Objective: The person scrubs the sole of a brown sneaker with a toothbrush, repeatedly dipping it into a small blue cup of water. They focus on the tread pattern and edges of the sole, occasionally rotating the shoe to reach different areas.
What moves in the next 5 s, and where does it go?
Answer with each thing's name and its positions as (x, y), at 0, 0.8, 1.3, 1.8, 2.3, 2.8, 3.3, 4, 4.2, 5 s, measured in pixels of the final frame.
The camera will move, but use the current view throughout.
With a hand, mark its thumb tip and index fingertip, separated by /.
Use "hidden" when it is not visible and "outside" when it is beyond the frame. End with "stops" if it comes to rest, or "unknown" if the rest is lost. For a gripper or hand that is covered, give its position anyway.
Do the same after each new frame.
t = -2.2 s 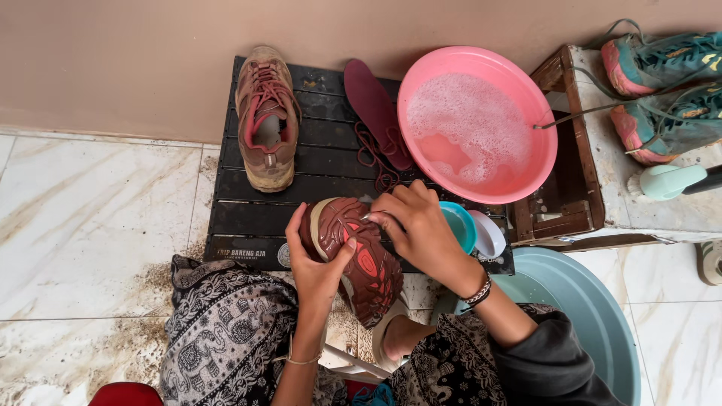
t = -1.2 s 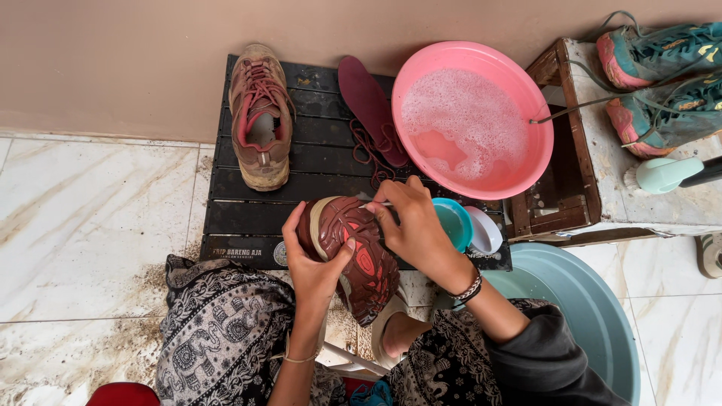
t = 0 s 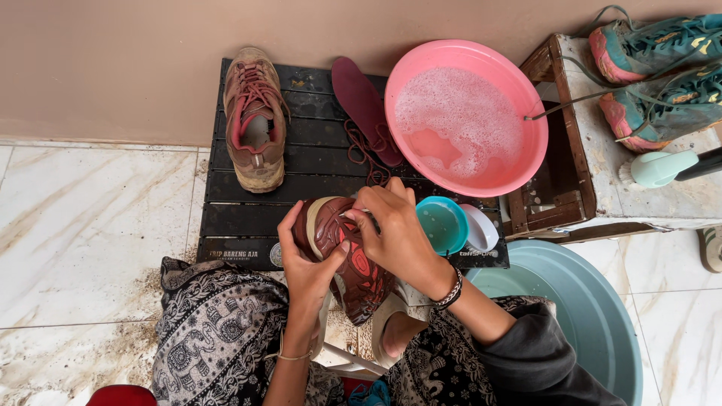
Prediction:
thin metal cleaning pick: (357, 212) (355, 210) (356, 210) (363, 207) (366, 207) (371, 208) (363, 216) (360, 219) (367, 215) (366, 212)
left hand: (348, 245)/(298, 201) (346, 246)/(300, 199) (346, 246)/(300, 199) (345, 245)/(298, 202) (345, 251)/(299, 203) (330, 263)/(298, 204) (329, 268)/(300, 201) (330, 261)/(296, 204) stops

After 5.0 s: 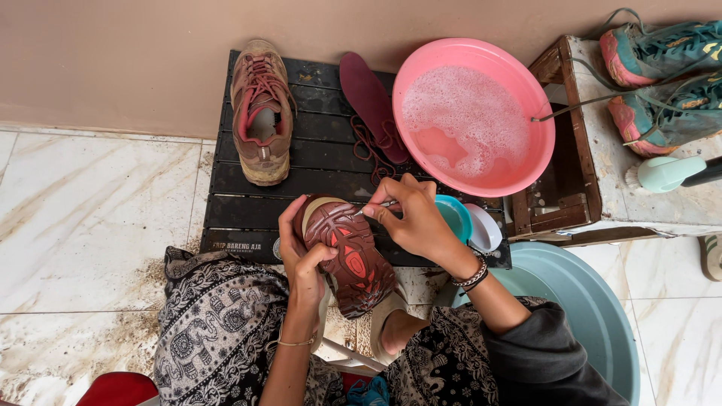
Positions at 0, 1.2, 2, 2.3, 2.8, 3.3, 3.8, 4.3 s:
thin metal cleaning pick: (375, 208) (348, 217) (349, 223) (359, 213) (374, 198) (363, 204) (369, 215) (365, 222)
left hand: (337, 254)/(305, 195) (354, 238)/(308, 191) (357, 236)/(312, 189) (359, 233)/(310, 191) (355, 231)/(308, 192) (356, 234)/(309, 193) (356, 234)/(309, 192) (349, 227)/(309, 194)
right hand: (366, 210)/(376, 210) (337, 221)/(347, 223) (337, 228)/(348, 224) (329, 228)/(344, 229) (360, 202)/(372, 202) (349, 205)/(366, 207) (356, 214)/(372, 219) (349, 213)/(363, 220)

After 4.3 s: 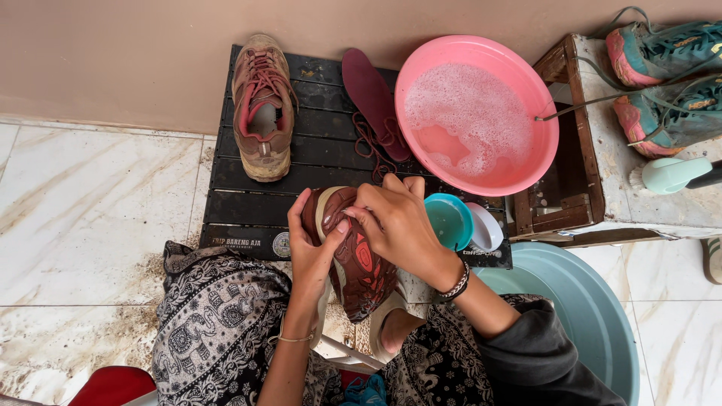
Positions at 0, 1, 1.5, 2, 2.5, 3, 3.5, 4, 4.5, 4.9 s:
thin metal cleaning pick: (366, 219) (359, 232) (362, 221) (357, 221) (352, 222) (347, 223) (342, 228) (341, 235) (335, 239) (346, 232)
left hand: (349, 224)/(310, 190) (325, 216)/(301, 192) (326, 210)/(302, 190) (322, 208)/(297, 191) (327, 205)/(299, 191) (323, 201)/(300, 189) (326, 202)/(303, 189) (330, 205)/(302, 189) stops
right hand: (349, 210)/(363, 218) (342, 218)/(357, 236) (343, 211)/(358, 224) (339, 227)/(355, 239) (355, 231)/(362, 236) (353, 222)/(349, 223) (348, 222)/(350, 229) (350, 221)/(346, 225) (341, 231)/(339, 233) (355, 228)/(355, 230)

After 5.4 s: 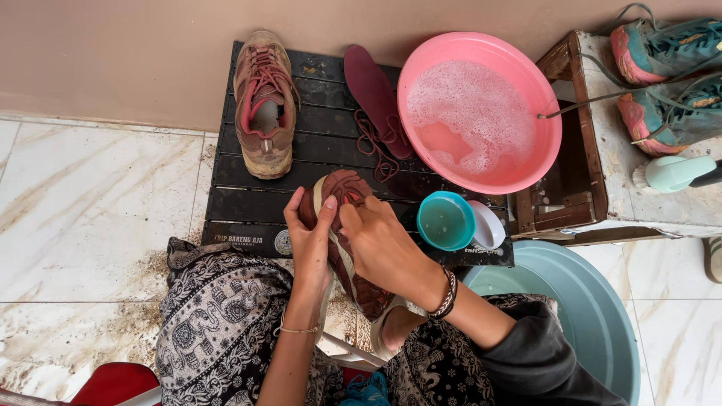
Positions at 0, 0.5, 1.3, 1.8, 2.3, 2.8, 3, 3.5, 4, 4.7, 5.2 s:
thin metal cleaning pick: (361, 216) (372, 203) (351, 203) hidden hidden hidden (343, 221) (356, 206) (352, 207) hidden hidden
left hand: (335, 196)/(303, 186) (336, 199)/(308, 187) (333, 202)/(309, 186) (325, 202)/(304, 187) (327, 204)/(304, 188) (330, 208)/(301, 191) (328, 208)/(299, 190) (338, 209)/(307, 189) (338, 209)/(306, 190) (343, 213)/(306, 194) (343, 213)/(306, 193)
right hand: (344, 229)/(347, 234) (369, 202)/(375, 205) (360, 205)/(364, 212) (351, 221)/(359, 229) (354, 212)/(363, 222) (350, 219)/(357, 231) (348, 213)/(346, 228) (366, 212)/(367, 215) (362, 219)/(361, 220) (361, 208)/(362, 217) (365, 221)/(359, 217)

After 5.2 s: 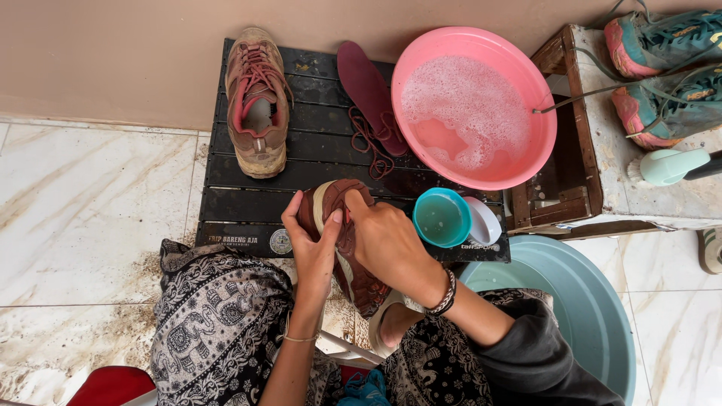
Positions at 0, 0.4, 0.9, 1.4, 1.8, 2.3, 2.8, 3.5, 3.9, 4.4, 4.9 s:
thin metal cleaning pick: hidden (368, 199) hidden hidden hidden (356, 216) hidden hidden hidden (372, 195) (354, 210)
right hand: (360, 220)/(354, 215) (365, 203)/(370, 204) (361, 208)/(357, 216) (357, 208)/(365, 218) (367, 216)/(361, 223) (366, 215)/(377, 226) (354, 222)/(367, 233) (358, 220)/(371, 230) (360, 207)/(377, 217) (378, 191)/(385, 207) (363, 211)/(371, 221)

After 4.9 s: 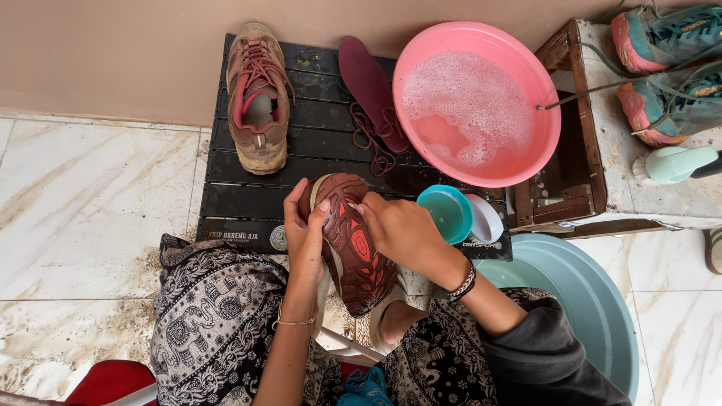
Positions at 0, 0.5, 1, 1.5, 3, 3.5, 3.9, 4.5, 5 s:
thin metal cleaning pick: (353, 205) (352, 205) (356, 185) (350, 203) (351, 208) (356, 208) (356, 208) (349, 219) (341, 225)
right hand: (362, 206)/(371, 217) (357, 212)/(363, 219) (366, 184)/(365, 207) (356, 208)/(362, 220) (356, 206)/(368, 219) (362, 209)/(371, 222) (364, 207)/(365, 235) (355, 220)/(352, 219) (347, 222)/(352, 231)

